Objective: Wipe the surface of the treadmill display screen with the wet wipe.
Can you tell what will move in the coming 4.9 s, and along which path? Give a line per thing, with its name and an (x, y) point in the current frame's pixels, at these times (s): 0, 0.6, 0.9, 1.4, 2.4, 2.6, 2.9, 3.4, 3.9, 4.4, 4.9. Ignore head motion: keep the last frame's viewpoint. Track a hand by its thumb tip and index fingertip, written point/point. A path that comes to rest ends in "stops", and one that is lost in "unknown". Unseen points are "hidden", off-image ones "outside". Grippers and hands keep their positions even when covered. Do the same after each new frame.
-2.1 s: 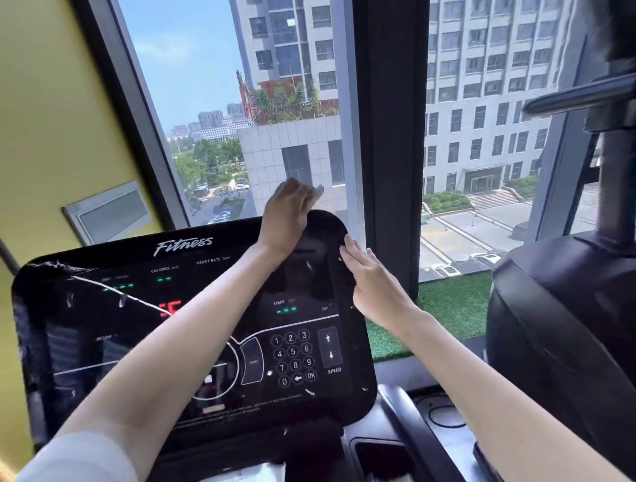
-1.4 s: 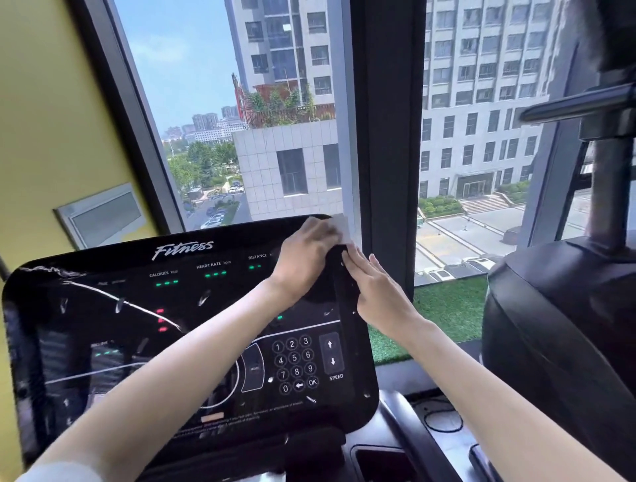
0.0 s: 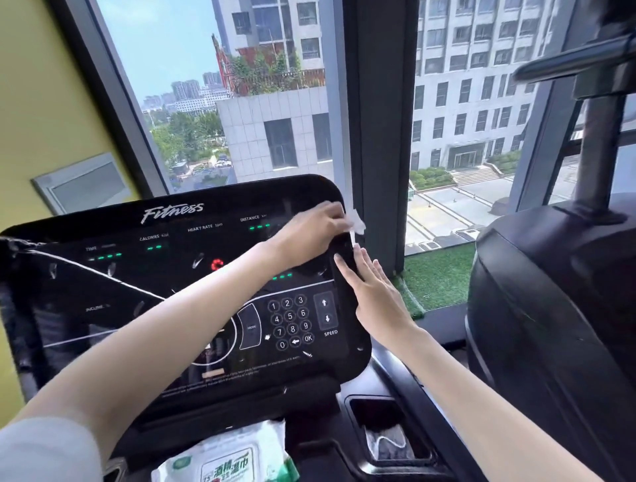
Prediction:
white wet wipe: (354, 223) (361, 238) (359, 228) (356, 225) (367, 268) (361, 252) (347, 240) (369, 296) (358, 256) (368, 295) (372, 358)
left hand: (330, 228)/(348, 226) (341, 242)/(363, 243) (340, 236)/(363, 233) (332, 233)/(351, 230) (346, 273)/(364, 271) (339, 263)/(353, 256) (339, 251)/(347, 245) (336, 302)/(362, 300) (335, 271)/(351, 265) (339, 310)/(358, 301) (340, 361)/(359, 361)
right hand: (367, 294)/(340, 246) (371, 304)/(344, 256) (370, 323)/(346, 274) (373, 322)/(345, 275) (388, 346)/(351, 300) (385, 345)/(348, 304) (386, 348)/(350, 306) (385, 353)/(356, 309) (385, 356)/(359, 315) (384, 352)/(384, 335) (378, 323)/(373, 311)

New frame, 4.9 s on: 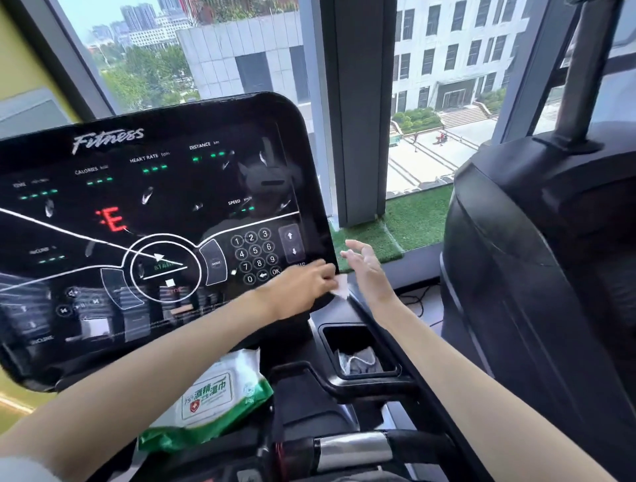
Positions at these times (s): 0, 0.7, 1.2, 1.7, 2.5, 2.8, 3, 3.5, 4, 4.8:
white wet wipe: (340, 286) (311, 303) (302, 299) (221, 324) (47, 381) outside (45, 376) outside (1, 262) outside
left hand: (308, 291)/(328, 290) (282, 296)/(298, 302) (265, 308)/(293, 301) (185, 331)/(219, 321) (19, 392)/(39, 386) outside (19, 402)/(35, 389) outside (16, 267)/(23, 257) outside
right hand: (345, 253)/(342, 243) (344, 246)/(337, 246) (335, 270)/(326, 264) (236, 310)/(226, 307) (93, 369)/(85, 360) (91, 371)/(85, 364) (88, 370)/(85, 362) (13, 336)/outside (16, 279)/(20, 270) (130, 239)/(90, 205)

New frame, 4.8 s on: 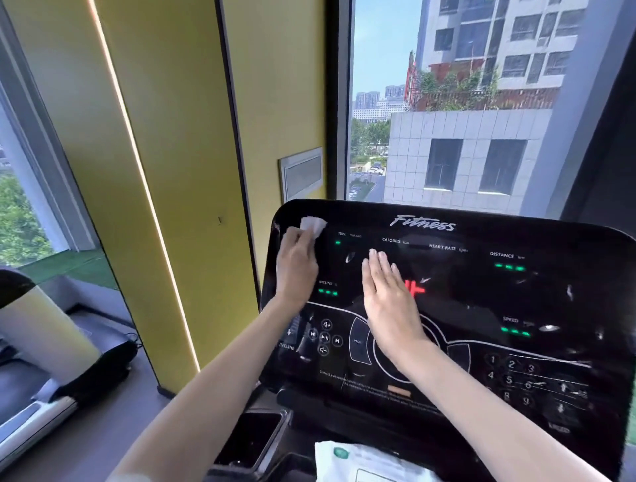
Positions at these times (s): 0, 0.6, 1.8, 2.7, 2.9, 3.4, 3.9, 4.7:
white wet wipe: (312, 227) (341, 238) (326, 231) (376, 242) (344, 228) (403, 244) (356, 230) (403, 227)
left hand: (309, 241)/(311, 231) (321, 252)/(334, 231) (322, 248)/(325, 231) (352, 261)/(370, 233) (338, 252)/(338, 223) (376, 263)/(400, 238) (347, 252)/(350, 222) (392, 258)/(401, 223)
right hand: (391, 304)/(376, 265) (385, 295)/(375, 259) (436, 306)/(420, 251) (441, 305)/(420, 255) (439, 308)/(420, 260) (447, 304)/(423, 256) (496, 327)/(470, 271) (492, 325)/(470, 271)

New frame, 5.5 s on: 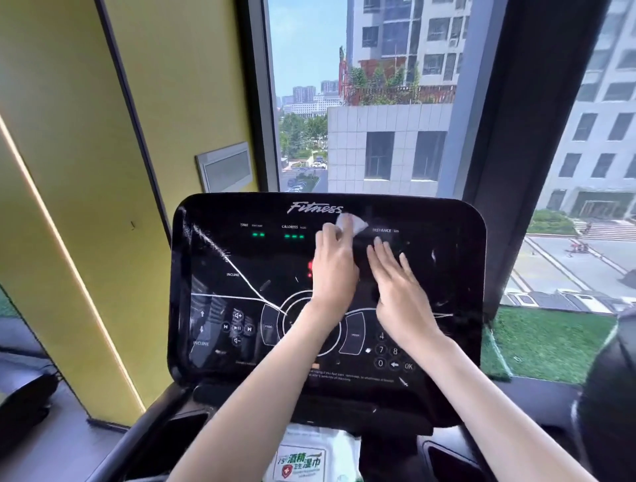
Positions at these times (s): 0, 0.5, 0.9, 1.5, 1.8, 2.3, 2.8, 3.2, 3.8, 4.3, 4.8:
white wet wipe: (351, 225) (365, 222) (359, 217) (403, 226) (432, 241) (442, 224) (448, 272) (439, 245) (282, 215) (217, 236) (211, 255)
left hand: (334, 260)/(341, 219) (338, 255)/(357, 219) (338, 250)/(346, 212) (377, 251)/(392, 220) (390, 259)/(423, 229) (403, 243)/(436, 219) (415, 268)/(446, 261) (404, 250)/(431, 239) (265, 239)/(282, 210) (204, 261)/(212, 232) (204, 284)/(208, 249)
right hand: (392, 291)/(374, 241) (424, 316)/(407, 263) (423, 319)/(405, 266) (433, 313)/(411, 259) (443, 326)/(429, 272) (442, 323)/(431, 271) (448, 347)/(438, 305) (444, 358)/(435, 312) (371, 329)/(362, 282) (322, 332)/(301, 281) (326, 329)/(313, 291)

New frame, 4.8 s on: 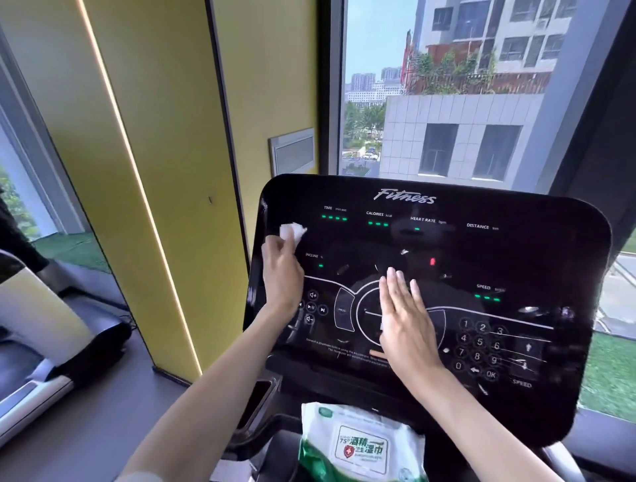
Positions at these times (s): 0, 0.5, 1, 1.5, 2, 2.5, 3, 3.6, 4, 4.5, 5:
white wet wipe: (292, 234) (278, 243) (297, 239) (362, 264) (335, 236) (327, 227) (393, 272) (340, 216) (368, 229) (408, 256) (396, 235)
left hand: (284, 261)/(290, 227) (270, 261)/(274, 236) (294, 259)/(292, 237) (339, 283)/(360, 255) (312, 259)/(329, 227) (324, 252)/(323, 222) (370, 279)/(392, 260) (330, 242)/(334, 213) (358, 253)/(365, 226) (376, 281)/(403, 248) (372, 259)/(392, 228)
right hand: (402, 321)/(392, 281) (400, 316)/(392, 279) (401, 314)/(392, 280) (399, 310)/(392, 279) (401, 312)/(393, 279) (434, 328)/(411, 276) (442, 329)/(426, 283) (440, 323)/(427, 284) (438, 328)/(427, 284) (446, 330)/(429, 283) (479, 345)/(467, 292)

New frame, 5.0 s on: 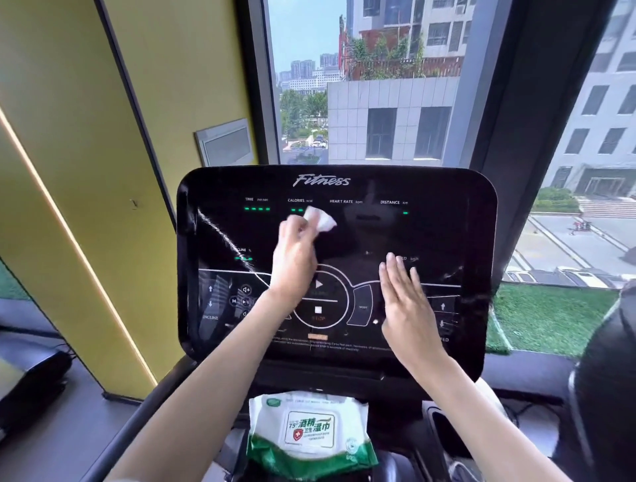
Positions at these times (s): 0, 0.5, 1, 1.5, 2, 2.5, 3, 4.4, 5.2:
white wet wipe: (319, 220) (319, 214) (368, 255) (370, 245) (341, 213) (410, 255) (407, 225) (452, 259) (367, 234)
left hand: (299, 246)/(314, 212) (302, 242)/(313, 211) (344, 269)/(365, 247) (340, 256)/(371, 235) (324, 246)/(337, 212) (377, 274)/(405, 248) (371, 249)/(400, 220) (405, 271)/(442, 255) (340, 266)/(361, 224)
right hand: (403, 312)/(388, 265) (398, 310)/(388, 266) (401, 308)/(387, 264) (425, 319)/(415, 271) (425, 321)/(414, 272) (433, 320)/(426, 268) (457, 343)/(448, 296) (460, 368)/(449, 323) (444, 360)/(435, 309)

